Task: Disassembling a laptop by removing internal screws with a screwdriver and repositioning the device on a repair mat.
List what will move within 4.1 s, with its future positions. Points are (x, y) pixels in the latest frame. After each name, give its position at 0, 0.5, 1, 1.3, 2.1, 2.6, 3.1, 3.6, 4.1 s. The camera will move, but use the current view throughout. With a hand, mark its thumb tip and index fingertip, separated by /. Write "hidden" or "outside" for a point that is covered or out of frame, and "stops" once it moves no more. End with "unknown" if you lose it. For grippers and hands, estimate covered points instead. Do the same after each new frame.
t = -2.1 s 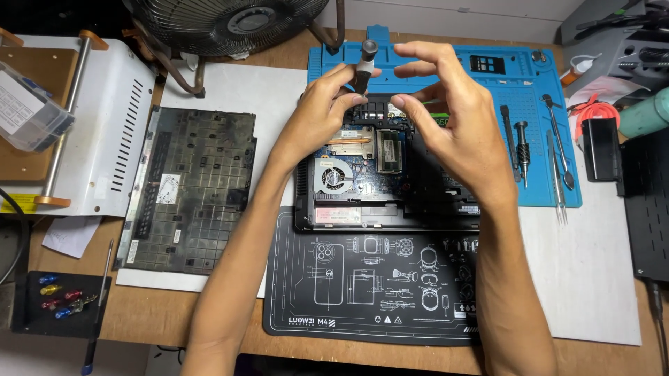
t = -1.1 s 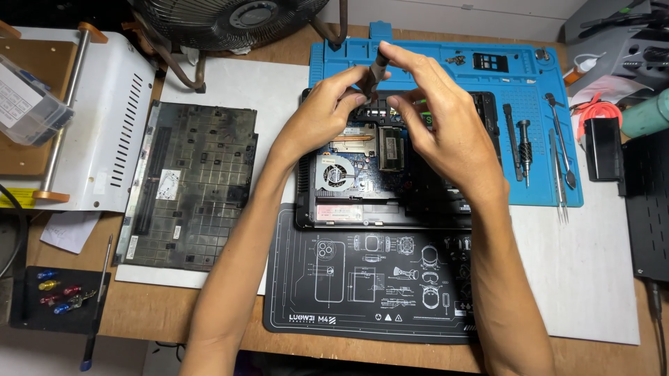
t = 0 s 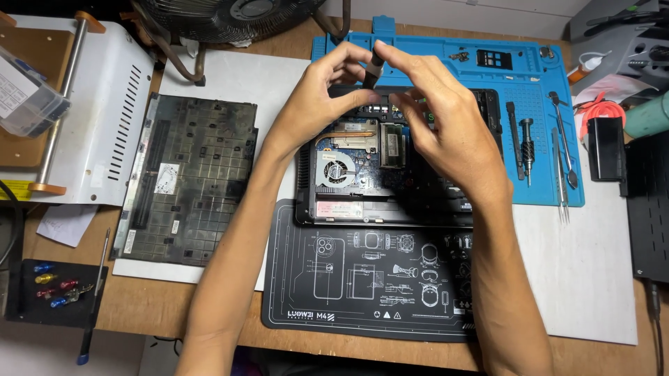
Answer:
gray and black precision screwdriver: (372, 71) (373, 71) (383, 68) (386, 69) (380, 71) (385, 72) (384, 77) (393, 71) (444, 72)
left hand: (383, 98)/(376, 65) (385, 97)/(384, 74) (388, 96)/(382, 73) (372, 88)/(384, 79) (378, 95)/(381, 87) (374, 92)/(390, 67) (386, 106)/(374, 89) (383, 92)/(381, 87) (417, 103)/(417, 86)
right hand: (400, 97)/(379, 45) (400, 101)/(379, 41) (413, 93)/(392, 40) (424, 93)/(397, 42) (418, 99)/(390, 43) (425, 95)/(397, 47) (433, 99)/(397, 52) (431, 91)/(416, 33) (435, 78)/(439, 65)

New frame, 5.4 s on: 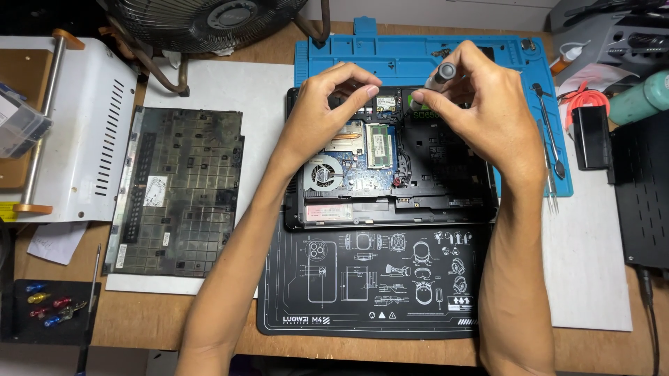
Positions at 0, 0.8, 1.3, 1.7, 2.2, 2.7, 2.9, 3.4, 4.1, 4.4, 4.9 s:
gray and black precision screwdriver: (433, 86) (429, 71) (425, 82) (430, 79) (424, 85) (428, 80) (427, 80) (425, 84) (426, 81) (425, 77) (441, 67)
left hand: (375, 87)/(382, 89) (372, 86)/(380, 87) (372, 85)/(379, 88) (375, 86)/(382, 88) (368, 100)/(368, 96) (368, 122)/(369, 104) stops
right hand: (411, 97)/(446, 88) (417, 71)/(456, 33) (428, 61)/(450, 54) (442, 56)/(455, 51) (427, 64)/(449, 57) (428, 65)/(448, 51) (432, 63)/(449, 52) (419, 66)/(447, 56) (431, 66)/(447, 54) (423, 71)/(444, 47) (444, 70)/(470, 36)

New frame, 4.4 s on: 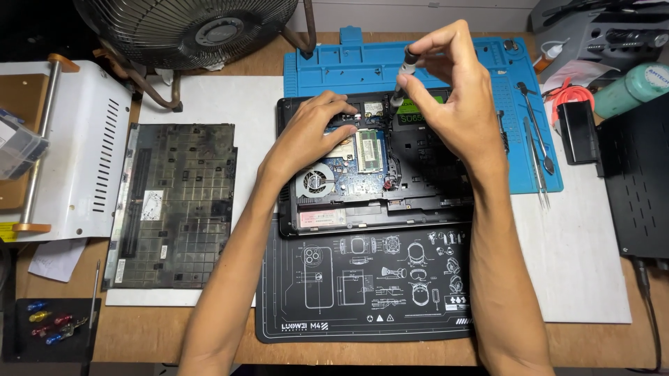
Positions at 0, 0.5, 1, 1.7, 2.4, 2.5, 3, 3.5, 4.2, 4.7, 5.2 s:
gray and black precision screwdriver: (402, 81) (417, 72) (403, 63) (333, 49) (324, 58) (324, 53) (321, 55) (324, 58) (325, 63) (327, 61) (326, 53)
left hand: (357, 129)/(357, 113) (355, 128)/(356, 113) (342, 126)/(322, 92) stops
right hand: (401, 76)/(418, 53) (421, 74)/(441, 41) (400, 60)/(440, 29) (335, 42)/(349, 13) (316, 36)/(336, 28) (324, 34)/(333, 26) (323, 34)/(326, 24) (324, 36)/(331, 25) (316, 40)/(334, 32) (317, 43)/(334, 27) (323, 44)/(331, 18)

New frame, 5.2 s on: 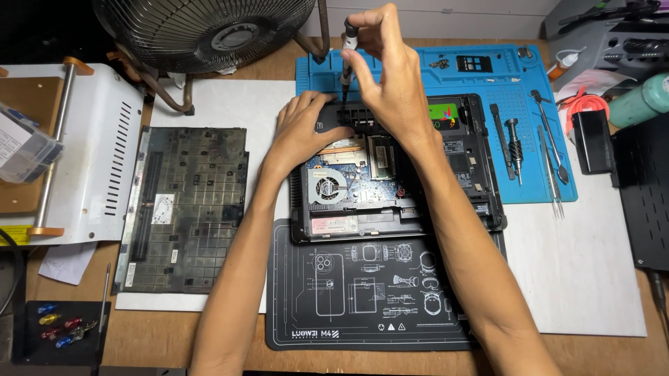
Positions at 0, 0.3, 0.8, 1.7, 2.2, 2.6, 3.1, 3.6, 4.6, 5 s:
gray and black precision screwdriver: (347, 61) (342, 59) (478, 22) hidden hidden hidden hidden (525, 111) stops
black laptop with exposed internals: (393, 167) (393, 167) (393, 167) (393, 167) (393, 167) (395, 168) (405, 169) (393, 229) (389, 179) (394, 170)
left hand: (351, 131)/(334, 97) (351, 131)/(335, 99) (353, 130)/(337, 97) (356, 128)/(339, 97) (445, 266)/(448, 240) (422, 258)/(412, 238) (412, 221)/(395, 216) (331, 262)/(331, 238) (315, 135)/(318, 179) (312, 128)/(316, 169)
right hand: (344, 51)/(354, 25) (336, 62)/(344, 26) (470, 35)/(475, 15) (487, 85)/(492, 74) (465, 101)/(466, 98) (467, 99)/(467, 100) (477, 103)/(473, 97) (478, 198)/(452, 196) (460, 188)/(462, 218) (458, 165)/(477, 207)

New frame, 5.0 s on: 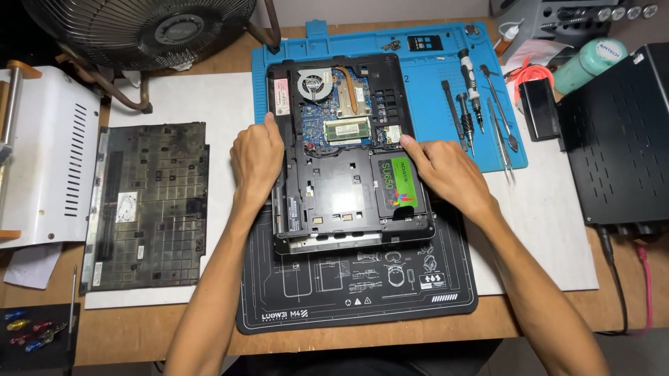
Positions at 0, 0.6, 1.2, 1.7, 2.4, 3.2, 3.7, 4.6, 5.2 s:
black and silver precision screwdriver: (467, 121) (467, 121) (458, 113) (449, 127) (430, 133) (431, 126) stops
left hand: (265, 115)/(273, 155) (276, 114)/(267, 150) (317, 94)/(295, 76) (385, 123)/(380, 115) (407, 120)/(400, 118) (432, 103)/(439, 107) (414, 115)/(418, 106) (404, 142)/(413, 115) (402, 140)/(415, 117)
right hand: (408, 139)/(429, 179) (404, 133)/(434, 172) (460, 125)/(468, 103) (437, 135)/(481, 102) (411, 145)/(453, 127) (426, 140)/(450, 114) (424, 140)/(450, 112) stops

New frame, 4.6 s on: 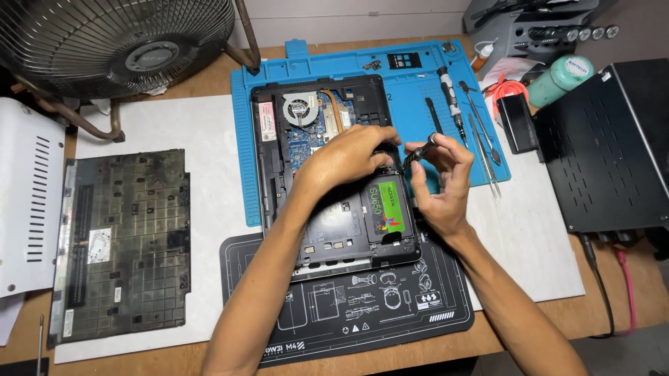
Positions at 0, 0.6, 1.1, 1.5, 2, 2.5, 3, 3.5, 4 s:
black and silver precision screwdriver: (420, 151) (421, 151) (420, 153) (418, 153) (420, 153) (437, 152) (441, 153) (421, 159) (400, 173)
left hand: (392, 164)/(399, 136) (390, 162)/(401, 138) (388, 160)/(400, 139) (386, 162)/(398, 139) (386, 162)/(397, 141) (386, 172)/(390, 163) (389, 170)/(385, 168) (400, 159)/(389, 162) (372, 138)/(370, 135)
right hand: (413, 163)/(437, 138) (409, 164)/(440, 136) (408, 166)/(438, 139) (412, 164)/(438, 139) (410, 165)/(441, 138) (426, 157)/(449, 140) (428, 152)/(445, 144) (411, 163)/(423, 149) (395, 180)/(432, 167)

